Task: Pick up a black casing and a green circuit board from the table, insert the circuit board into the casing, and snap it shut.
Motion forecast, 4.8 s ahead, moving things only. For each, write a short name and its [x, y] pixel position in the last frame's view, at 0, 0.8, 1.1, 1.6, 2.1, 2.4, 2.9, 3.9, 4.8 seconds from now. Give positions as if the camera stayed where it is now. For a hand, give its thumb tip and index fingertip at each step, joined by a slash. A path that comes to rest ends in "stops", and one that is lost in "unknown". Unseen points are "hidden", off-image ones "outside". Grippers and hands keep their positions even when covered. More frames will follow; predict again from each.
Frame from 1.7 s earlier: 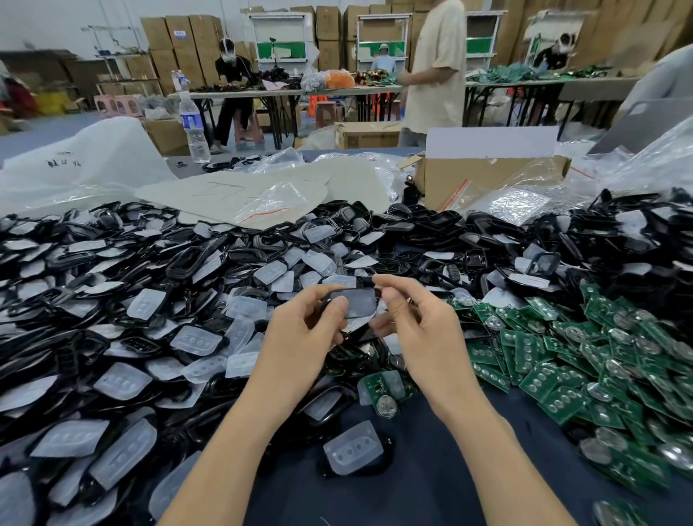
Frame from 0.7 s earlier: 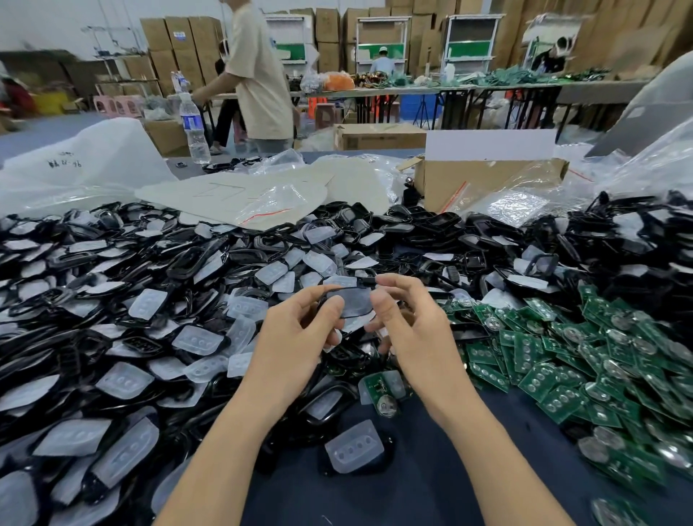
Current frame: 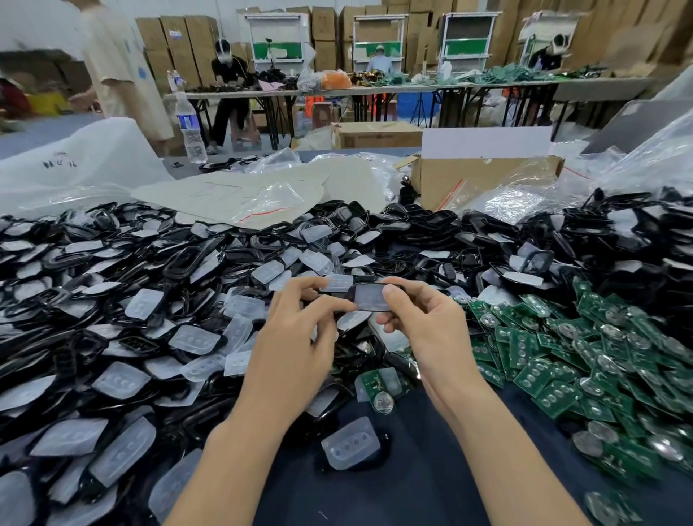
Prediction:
black casing half with translucent button pad: [371, 296] [390, 397] [328, 418] [307, 408] [309, 415] stops
green circuit board: hidden hidden hidden hidden hidden hidden hidden [332, 265] [351, 278]
plain black casing half: hidden hidden hidden hidden hidden hidden hidden [393, 247] [363, 273]
left hand: [330, 313]/[353, 310] [366, 381]/[376, 390] [388, 407]/[397, 413] [376, 413]/[367, 424] [454, 368]/[441, 346] [472, 349]/[452, 330] [425, 290]/[423, 302] [325, 272]/[332, 241] [340, 274]/[349, 262]
right hand: [385, 290]/[380, 285] [409, 329]/[391, 337] [480, 333]/[467, 310] [472, 357]/[466, 330] [472, 343]/[475, 339] [487, 315]/[483, 313] [464, 248]/[469, 236] [396, 273]/[394, 246] [376, 282]/[374, 266]

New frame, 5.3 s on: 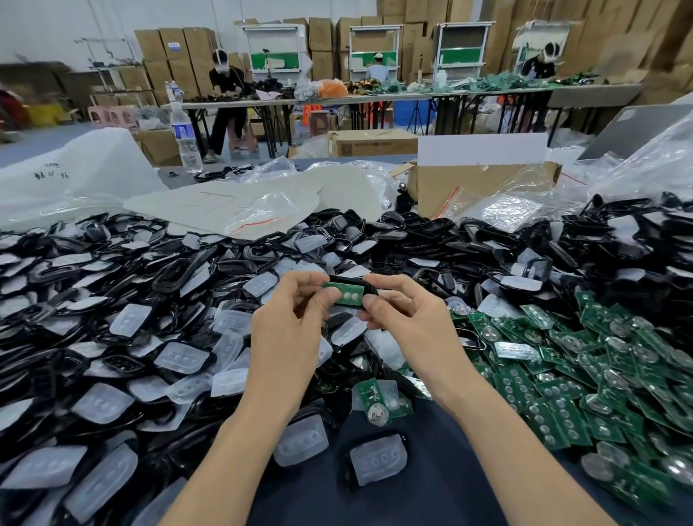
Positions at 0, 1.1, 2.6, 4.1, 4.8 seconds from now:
black casing half with translucent button pad: [378, 460] [378, 460] [345, 320] [356, 299] [360, 300]
green circuit board: [345, 294] [345, 295] [410, 323] [404, 301] [407, 301]
plain black casing half: [351, 290] [345, 294] [410, 320] [404, 298] [407, 298]
left hand: [332, 286]/[332, 278] [339, 285]/[326, 273] [354, 325]/[348, 326] [369, 303]/[373, 293] [355, 304]/[367, 295]
right hand: [366, 299]/[362, 281] [360, 303]/[357, 286] [401, 297]/[390, 287] [371, 286]/[367, 296] [374, 287]/[367, 297]

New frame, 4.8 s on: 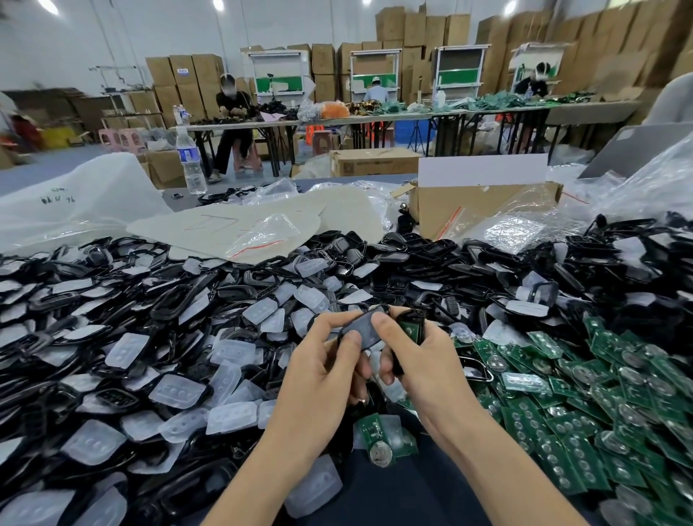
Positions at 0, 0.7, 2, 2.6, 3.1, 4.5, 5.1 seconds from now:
black casing half with translucent button pad: [362, 330] [358, 329] [358, 328] [362, 329] [350, 331] [364, 340] [332, 318]
green circuit board: [409, 331] [407, 333] [404, 332] [407, 333] [401, 336] [403, 334] [389, 353]
plain black casing half: [409, 328] [407, 329] [404, 329] [407, 330] [401, 333] [403, 331] [389, 350]
left hand: [356, 335]/[369, 326] [356, 331]/[358, 326] [355, 330]/[358, 327] [353, 324]/[363, 329] [353, 322]/[366, 321] [369, 352]/[385, 322] [333, 320]/[335, 314]
right hand: [375, 317]/[369, 326] [373, 315]/[367, 326] [377, 311]/[367, 328] [371, 313]/[368, 330] [366, 319]/[367, 334] [374, 318]/[360, 313] [374, 338]/[360, 326]

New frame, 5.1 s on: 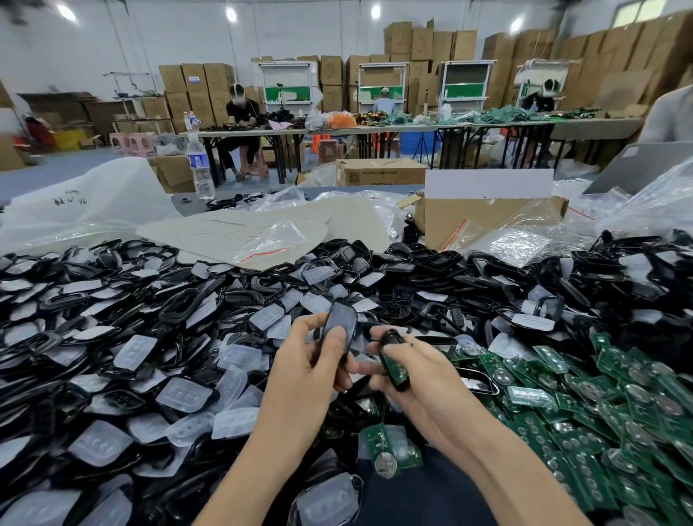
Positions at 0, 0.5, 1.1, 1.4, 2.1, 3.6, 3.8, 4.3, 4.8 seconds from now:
black casing half with translucent button pad: [339, 326] [338, 326] [331, 330] [329, 330] [332, 313] [369, 337] [372, 340] [378, 333] [373, 338]
green circuit board: [394, 363] [398, 340] [396, 338] [385, 344] [357, 359] hidden hidden hidden hidden
plain black casing half: [394, 360] [398, 340] [396, 338] [384, 346] [359, 359] [378, 338] [380, 338] [384, 334] [377, 341]
left hand: [340, 328]/[342, 323] [339, 324]/[343, 317] [334, 325]/[342, 332] [335, 325]/[340, 340] [331, 320]/[333, 297] [363, 357]/[373, 308] [367, 362]/[378, 312] [373, 354]/[379, 320] [371, 350]/[369, 341]
right hand: [380, 348]/[366, 335] [387, 323]/[372, 321] [385, 328]/[366, 325] [377, 336]/[357, 331] [361, 352]/[352, 335] [368, 340]/[358, 330] [370, 336]/[360, 329] [384, 321]/[367, 318] [385, 321]/[368, 329]

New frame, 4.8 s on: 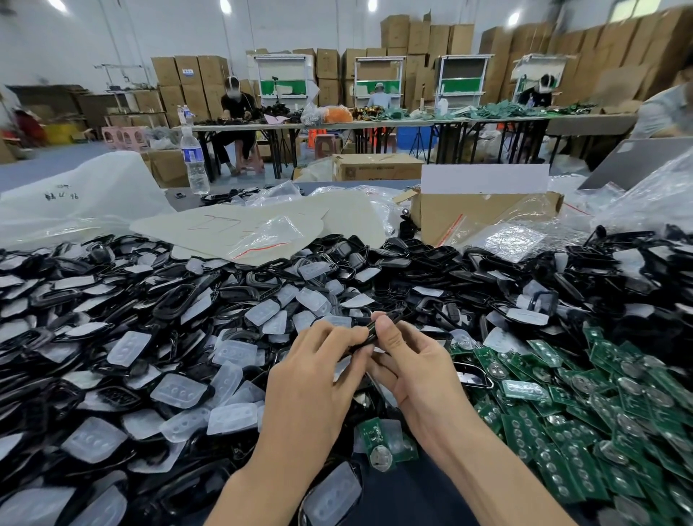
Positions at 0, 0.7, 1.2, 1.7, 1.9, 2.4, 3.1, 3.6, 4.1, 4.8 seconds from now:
black casing half with translucent button pad: [368, 333] [373, 333] [374, 326] [374, 320] [379, 324] [377, 323] [370, 329] [370, 328] [365, 327] [360, 333]
left hand: [367, 345]/[365, 336] [368, 344]/[367, 332] [349, 322]/[359, 330] [349, 325]/[365, 340] [352, 329]/[355, 343] [359, 333]/[360, 319] [335, 335]/[344, 338] [354, 332]/[360, 327] [342, 329]/[352, 324] [349, 340]/[360, 330]
right hand: [381, 316]/[364, 324] [381, 317]/[360, 324] [386, 306]/[368, 309] [372, 316]/[359, 295] [385, 320]/[365, 295] [381, 324]/[375, 309] [371, 329]/[366, 321] [378, 329]/[370, 317] [375, 328]/[367, 314] [366, 332]/[359, 324]

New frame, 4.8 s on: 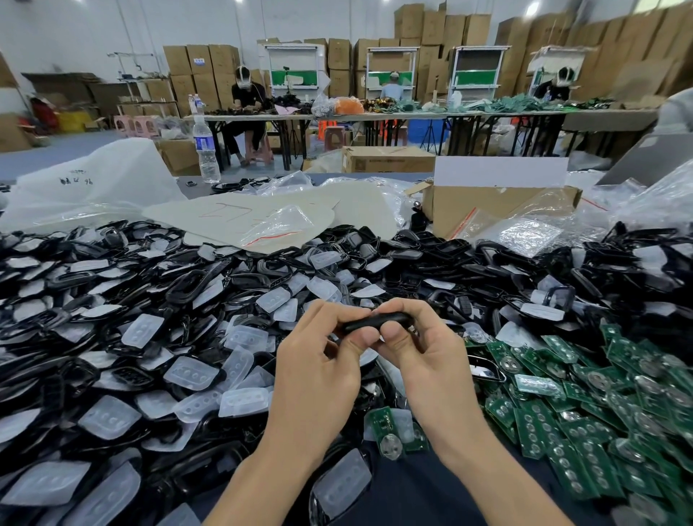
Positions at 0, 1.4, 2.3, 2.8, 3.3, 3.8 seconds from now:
left hand: [363, 328]/[375, 318] [377, 316]/[379, 302] [369, 324]/[374, 306] [350, 324]/[365, 314] [363, 319]/[367, 307] [362, 324]/[366, 312]
right hand: [380, 320]/[374, 313] [395, 309]/[395, 296] [387, 309]/[363, 288] [381, 314]/[356, 293] [380, 315]/[377, 296] [379, 315]/[376, 304]

